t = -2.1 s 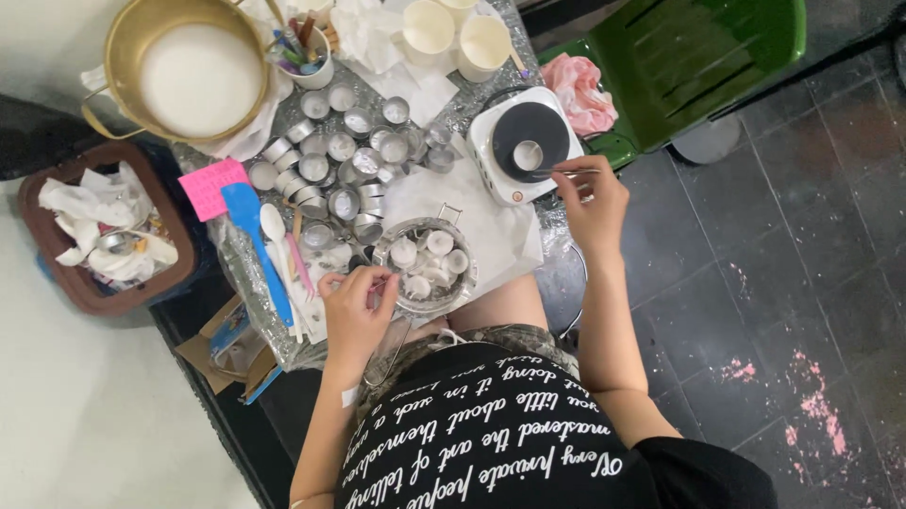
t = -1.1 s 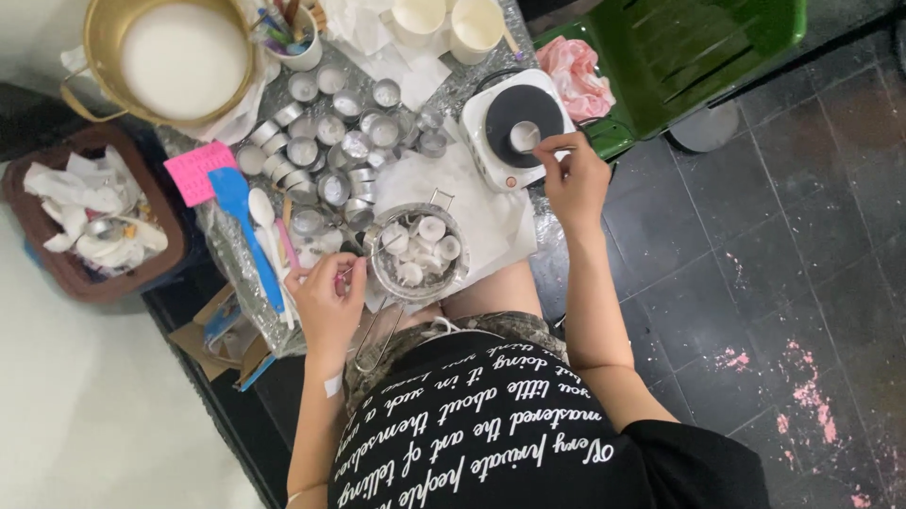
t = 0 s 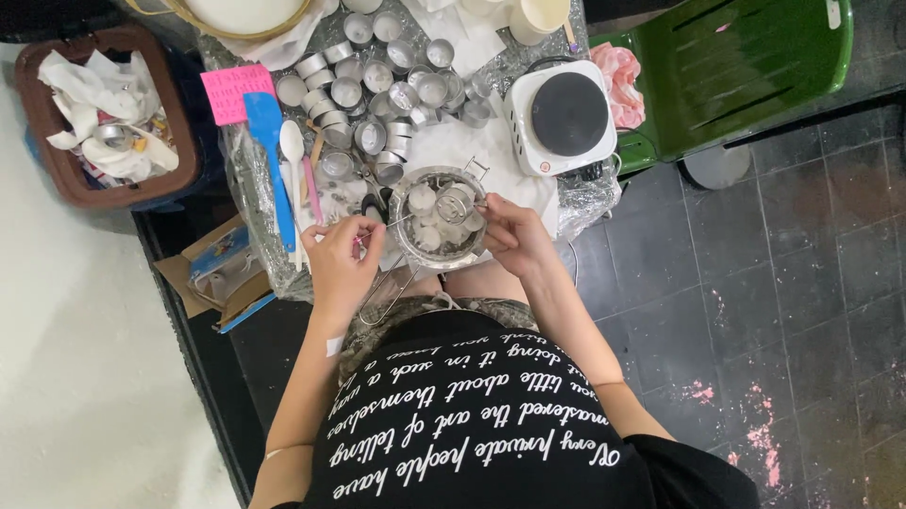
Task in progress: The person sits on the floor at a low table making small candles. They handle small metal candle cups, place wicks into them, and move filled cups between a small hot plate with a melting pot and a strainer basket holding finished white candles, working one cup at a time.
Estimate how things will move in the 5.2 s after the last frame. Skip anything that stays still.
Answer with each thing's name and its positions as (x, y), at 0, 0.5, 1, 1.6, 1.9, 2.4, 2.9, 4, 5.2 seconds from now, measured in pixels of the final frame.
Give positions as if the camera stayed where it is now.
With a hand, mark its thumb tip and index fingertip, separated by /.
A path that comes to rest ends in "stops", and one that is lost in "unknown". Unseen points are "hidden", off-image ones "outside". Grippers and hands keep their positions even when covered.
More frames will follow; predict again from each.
metal tweezers: (478, 208) (483, 201) (480, 204) (491, 230) (489, 241) (484, 246) (505, 220) (410, 66) hidden
pink-handled metal pick: (369, 238) (371, 231) (371, 232) (423, 186) (447, 176) (400, 211) (380, 216) (352, 231) hidden
aluminum tealight cup: (453, 205) (459, 196) (455, 200) (472, 220) (472, 220) (472, 220) (478, 207) (382, 58) hidden
left hand: (385, 229)/(376, 232) (386, 226)/(379, 228) (386, 227)/(378, 231) (412, 194)/(403, 191) (449, 184)/(442, 180) (411, 214)/(404, 209) (391, 213)/(383, 214) (375, 219)/(368, 220) (334, 123)/(316, 120)
right hand: (494, 196)/(491, 203) (502, 193)/(499, 202) (500, 196)/(497, 204) (506, 226)/(513, 229) (496, 239)/(506, 242) (489, 243)/(498, 245) (511, 217)/(521, 219) (395, 79)/(405, 70) (373, 56)/(367, 42)

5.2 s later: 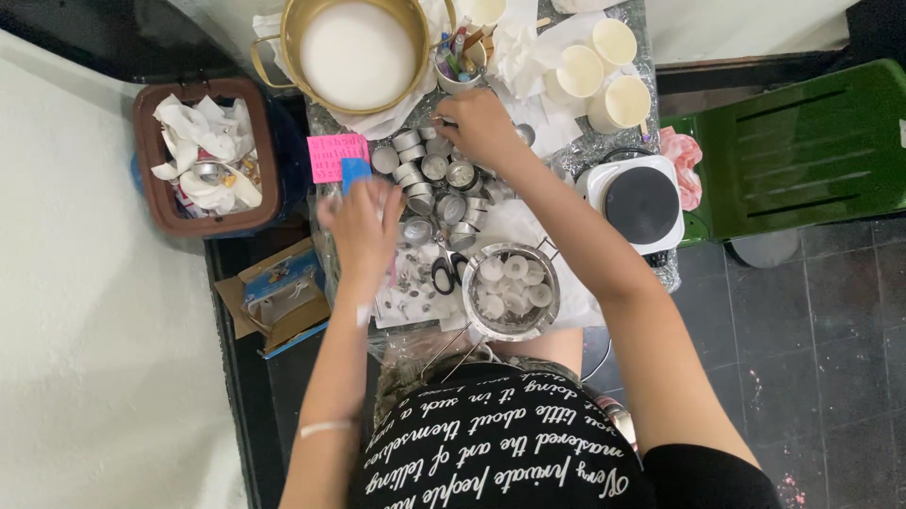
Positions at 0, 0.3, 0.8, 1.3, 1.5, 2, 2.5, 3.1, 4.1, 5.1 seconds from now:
metal tweezers: hidden hidden hidden hidden (658, 219) (761, 282) hidden hidden hidden hidden
pink-handled metal pick: hidden hidden hidden hidden (374, 272) (386, 272) (411, 279) (394, 272) (390, 272) (341, 103)
aluminum tealight cup: hidden hidden (455, 150) (602, 176) (637, 195) stops
left hand: (399, 194)/(382, 190) (409, 154)/(399, 139) (396, 156)/(384, 140) (425, 241)/(410, 234) (403, 265)/(380, 279) (402, 286)/(407, 298) (419, 285)/(425, 295) (401, 276)/(409, 289) (395, 276)/(402, 286) (362, 152)/(351, 139)
right hand: (442, 132)/(439, 119) (443, 136)/(443, 131) (456, 147)/(452, 144) (619, 199)/(615, 197) (651, 217)/(649, 214) (826, 304)/(775, 281) (651, 229)/(608, 229) (441, 134)/(443, 113) (441, 97)/(446, 93) (486, 98)/(487, 87)

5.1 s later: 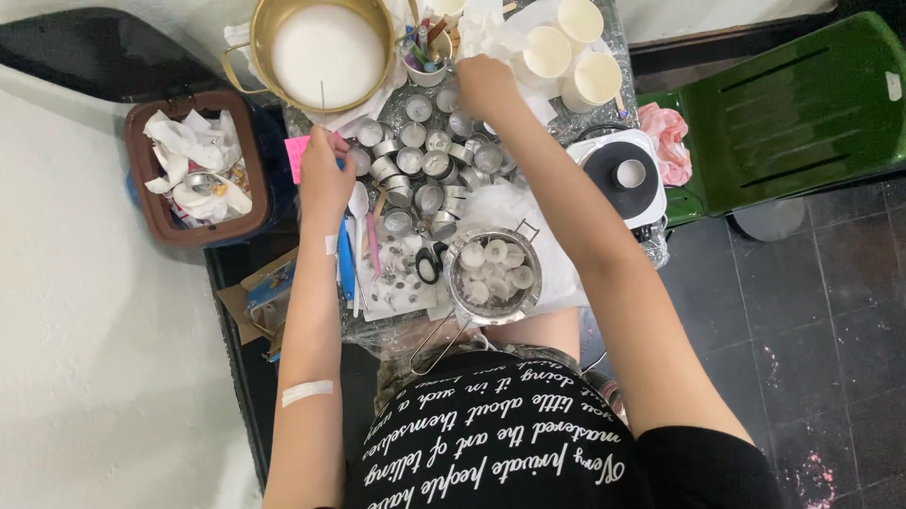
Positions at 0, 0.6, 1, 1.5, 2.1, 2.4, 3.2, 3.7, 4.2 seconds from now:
metal tweezers: hidden hidden hidden hidden (669, 250) (684, 232) (633, 220) (622, 225) (627, 225)
pink-handled metal pick: (324, 110) hidden hidden hidden (401, 339) (403, 349) (408, 360) (412, 357) (420, 357)
aluminum tealight cup: (630, 173) (630, 173) (630, 173) (630, 173) (630, 173) (630, 173) (598, 204) (598, 211) (605, 211)
left hand: (349, 156)/(337, 144) (410, 104)/(395, 91) (410, 177)/(393, 147) (370, 216)/(358, 209) (409, 332)/(418, 327) (406, 354)/(416, 339) (408, 366)/(418, 355) (410, 368)/(420, 356) (418, 368)/(431, 355)
right hand: (469, 95)/(469, 84) (441, 95)/(458, 90) (465, 133)/(473, 110) (527, 123)/(548, 136) (712, 244)/(680, 238) (692, 229)/(693, 226) (634, 217)/(634, 215) (624, 220)/(628, 222) (626, 227)/(631, 225)

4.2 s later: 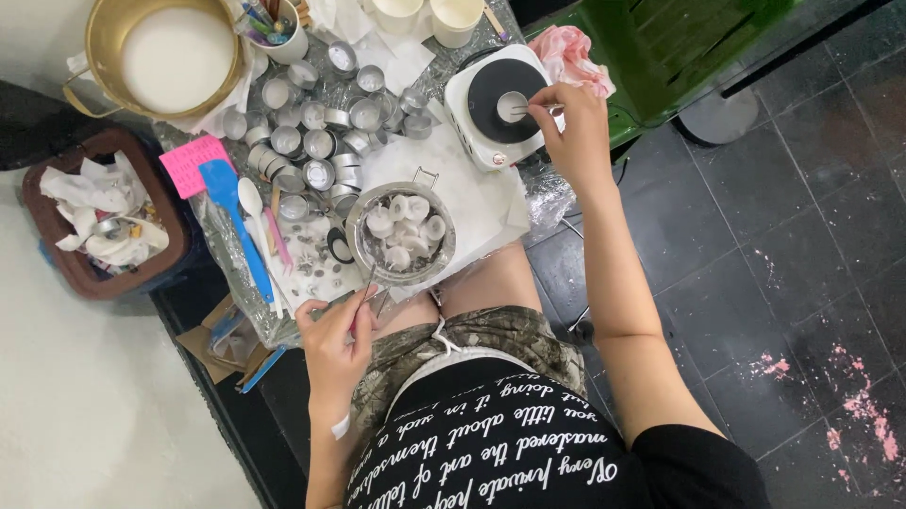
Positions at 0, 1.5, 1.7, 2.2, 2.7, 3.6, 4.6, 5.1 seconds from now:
metal tweezers: (532, 107) (569, 126) (592, 149) (536, 105) (534, 95) (523, 97) (526, 89) (520, 86)
left hand: (366, 306)/(374, 288) (364, 311)/(370, 297) (366, 313)/(372, 297) (359, 315)/(366, 299) (359, 314)/(365, 299) (359, 314)/(363, 301) (360, 318)/(366, 304) (351, 321)/(357, 305)
right hand: (532, 110)/(536, 106) (579, 127)/(580, 120) (599, 148)/(595, 139) (539, 109)/(553, 94) (530, 92)/(543, 93) (523, 94)/(532, 88) (533, 81)/(533, 75) (521, 78)/(525, 75)

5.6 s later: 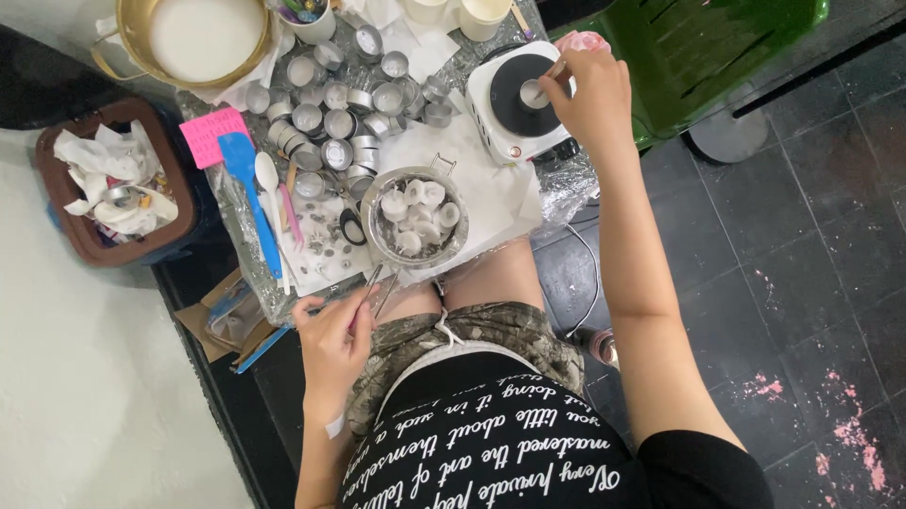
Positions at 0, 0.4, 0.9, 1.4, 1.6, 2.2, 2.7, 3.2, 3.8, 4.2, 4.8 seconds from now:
metal tweezers: (544, 89) (557, 73) (543, 87) (540, 92) (545, 87) (543, 94) (552, 88) (558, 106) (569, 106) (568, 164) hidden
pink-handled metal pick: (369, 284) (371, 283) (370, 285) (373, 285) (373, 285) (374, 283) (374, 283) (362, 296) (305, 172) (269, 92) (353, 214)
aluminum tealight cup: (534, 93) (533, 93) (533, 93) (530, 95) (530, 95) (536, 95) (538, 96) (546, 110) (532, 112) stops
aluminum tealight cup with white wax: hidden hidden hidden hidden hidden hidden hidden hidden hidden (307, 110) (401, 213)
left hand: (366, 303)/(375, 289) (366, 302)/(375, 288) (366, 305)/(373, 289) (368, 304)/(375, 290) (368, 305)/(375, 291) (370, 303)/(379, 289) (369, 302)/(376, 289) (352, 295)/(359, 291) (327, 102)/(296, 72) (333, 115)/(297, 103) (396, 229)/(369, 228)
right hand: (543, 80)/(557, 81) (549, 79)/(551, 72) (545, 78)/(550, 75) (543, 86)/(550, 80) (547, 79)/(555, 75) (546, 89)/(551, 83) (554, 83)/(559, 83) (563, 107)/(562, 98) (571, 107)/(575, 100) (563, 161)/(560, 158) (418, 226)/(417, 191)

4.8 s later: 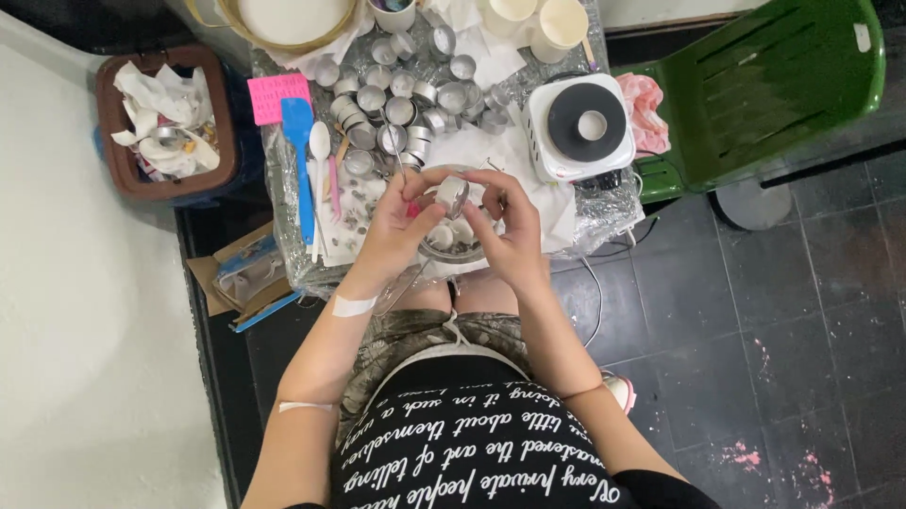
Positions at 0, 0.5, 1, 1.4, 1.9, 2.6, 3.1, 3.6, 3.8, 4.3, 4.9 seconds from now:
pink-handled metal pick: (406, 184) (415, 198) (403, 185) (381, 185) (393, 209) (403, 218) (405, 213) (418, 214) (421, 221) (401, 216) (403, 215)
aluminum tealight cup with white wax: (452, 194) (458, 210) (448, 213) (427, 202) (435, 200) (442, 217) (446, 218) (455, 221) (450, 219) stops
left hand: (444, 208)/(417, 201) (448, 213)/(433, 216) (429, 205)/(417, 216) (414, 204)/(399, 213) (427, 215)/(398, 215) (448, 231)/(409, 229) (458, 233)/(417, 224) (460, 239)/(442, 213) (458, 236)/(440, 214) (440, 225)/(410, 221) (441, 224)/(410, 217)
right hand: (464, 210)/(473, 175) (474, 210)/(472, 190) (507, 190)/(515, 187) (516, 86)/(528, 81) (461, 194)/(460, 173) (471, 223)/(467, 217) (468, 224)/(471, 206) (473, 221)/(473, 216) (472, 226)/(472, 226) (470, 223)/(471, 213) (468, 230)/(472, 217)

